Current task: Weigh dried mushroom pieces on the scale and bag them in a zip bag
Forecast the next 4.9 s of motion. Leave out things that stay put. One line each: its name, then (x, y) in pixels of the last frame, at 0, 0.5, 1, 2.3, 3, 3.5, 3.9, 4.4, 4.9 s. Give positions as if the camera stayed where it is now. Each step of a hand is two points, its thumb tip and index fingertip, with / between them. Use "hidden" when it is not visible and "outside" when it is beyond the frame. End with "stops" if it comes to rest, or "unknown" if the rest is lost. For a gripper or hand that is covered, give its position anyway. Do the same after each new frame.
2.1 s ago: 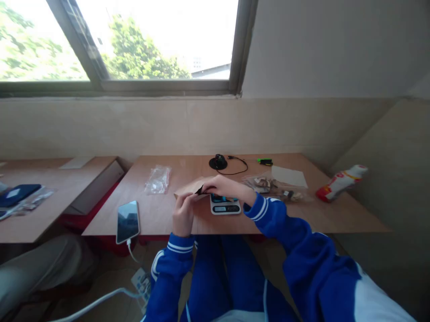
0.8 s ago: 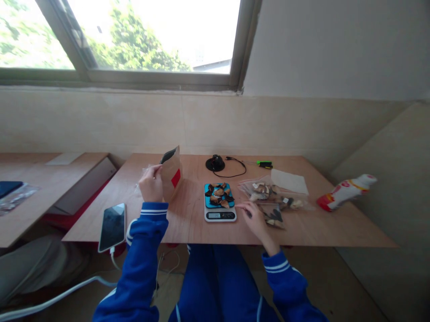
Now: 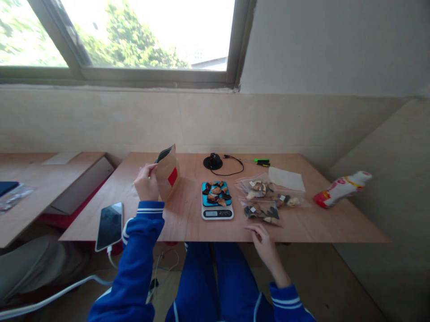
clear zip bag: hidden hidden (147, 181) (199, 209) (194, 199) (190, 198) (189, 195) (187, 193) (202, 189)
handful of dried mushroom pieces: (217, 198) (217, 198) (217, 198) (217, 198) (217, 198) (217, 196) (219, 196) (223, 195) (216, 185)
left hand: (156, 168)/(158, 165) (161, 159)/(162, 157) (149, 188)/(149, 181) (220, 229)/(222, 231) (191, 217)/(193, 221) (188, 211)/(188, 219) (188, 211)/(192, 212) (194, 210)/(197, 206) (204, 210)/(210, 199)
right hand: (252, 231)/(245, 229) (254, 232)/(246, 229) (255, 233)/(248, 229) (218, 219)/(210, 209) (225, 205)/(221, 198) (211, 198)/(227, 189) (219, 198)/(222, 195) (223, 193)/(223, 193) (217, 187)/(217, 186)

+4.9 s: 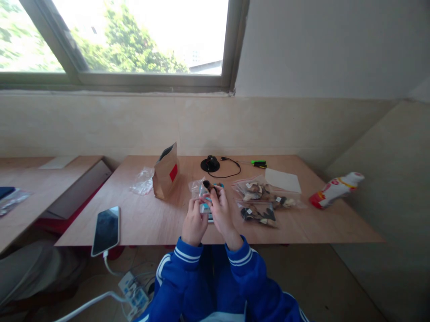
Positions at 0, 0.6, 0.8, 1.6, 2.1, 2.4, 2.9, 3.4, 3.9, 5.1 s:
clear zip bag: (198, 191) (200, 198) (198, 200) (184, 203) (186, 204) (188, 203) (190, 203) (196, 202) (186, 200) (188, 201)
handful of dried mushroom pieces: (211, 188) (202, 206) (199, 206) (185, 208) (188, 209) (189, 209) (193, 208) hidden hidden hidden
handful of dried mushroom pieces: (215, 191) (215, 191) (215, 191) (215, 193) (215, 194) (215, 194) (219, 190) (199, 198) hidden hidden
left hand: (200, 213)/(206, 202) (197, 213)/(194, 196) (198, 215)/(197, 198) (179, 215)/(175, 202) (182, 215)/(179, 202) (184, 215)/(182, 202) (188, 213)/(186, 201) (194, 212)/(192, 200) (183, 211)/(180, 200) (186, 211)/(183, 201)
right hand: (212, 190)/(212, 189) (203, 207)/(199, 204) (199, 207)/(191, 200) (215, 199)/(213, 190) (214, 198)/(213, 192) (214, 197)/(213, 190) (216, 191)/(218, 187) (196, 197)/(197, 195) (206, 184)/(201, 182) (197, 189)/(197, 187)

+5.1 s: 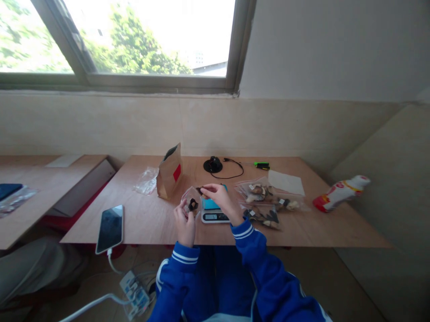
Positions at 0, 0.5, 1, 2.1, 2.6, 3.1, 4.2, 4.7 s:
clear zip bag: (191, 201) (193, 203) (194, 204) (211, 213) (213, 212) (216, 226) (214, 227) (219, 233)
right hand: (201, 189)/(201, 188) (216, 185)/(210, 181) (217, 190)/(216, 190) (226, 210)/(221, 211) (230, 213)/(229, 207) (227, 224)/(239, 199) (240, 217)/(239, 210) (237, 216)/(230, 215)

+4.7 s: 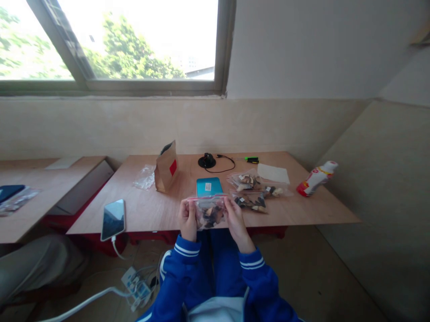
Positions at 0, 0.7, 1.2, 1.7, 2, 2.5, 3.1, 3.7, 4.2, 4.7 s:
clear zip bag: (210, 212) (213, 202) (213, 201) (214, 204) (215, 207) (211, 209) (210, 208) (215, 206) (213, 209) (211, 206)
left hand: (192, 202)/(195, 207) (192, 192)/(193, 195) (192, 191)/(195, 193) (195, 193)/(197, 195) (202, 195)/(203, 196) (204, 197)/(204, 199) (206, 198)/(206, 199) (203, 196)/(203, 197) (195, 195)/(199, 200) (190, 192)/(193, 197)
right hand: (226, 198)/(221, 199) (238, 190)/(233, 192) (233, 190)/(229, 192) (230, 193)/(231, 185) (215, 194)/(215, 196) (211, 198)/(209, 196) (213, 193)/(210, 198) (218, 195)/(214, 199) (224, 198)/(218, 203) (226, 196)/(222, 199)

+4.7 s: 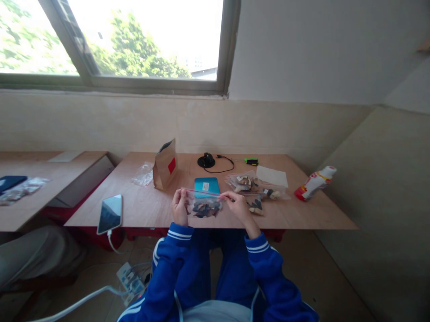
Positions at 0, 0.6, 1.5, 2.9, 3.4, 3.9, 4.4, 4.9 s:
brown paper pouch with red label: (165, 165) (165, 165) (165, 165) (172, 183) (173, 192) (172, 190) (167, 188) (169, 180)
clear zip bag: (204, 205) (219, 213) (246, 201) (245, 197) stops
handful of dried mushroom pieces: hidden hidden hidden hidden hidden hidden (184, 179) (210, 175)
left hand: (185, 190)/(188, 196) (196, 199)/(200, 203) (180, 184)/(183, 181) (183, 197)/(188, 197) (188, 209)/(195, 206) (184, 203)/(184, 202) (182, 190)/(180, 187) (162, 178)/(159, 177)
right hand: (221, 196)/(218, 200) (238, 204)/(238, 203) (246, 198)/(248, 195) (183, 176)/(180, 179) unknown

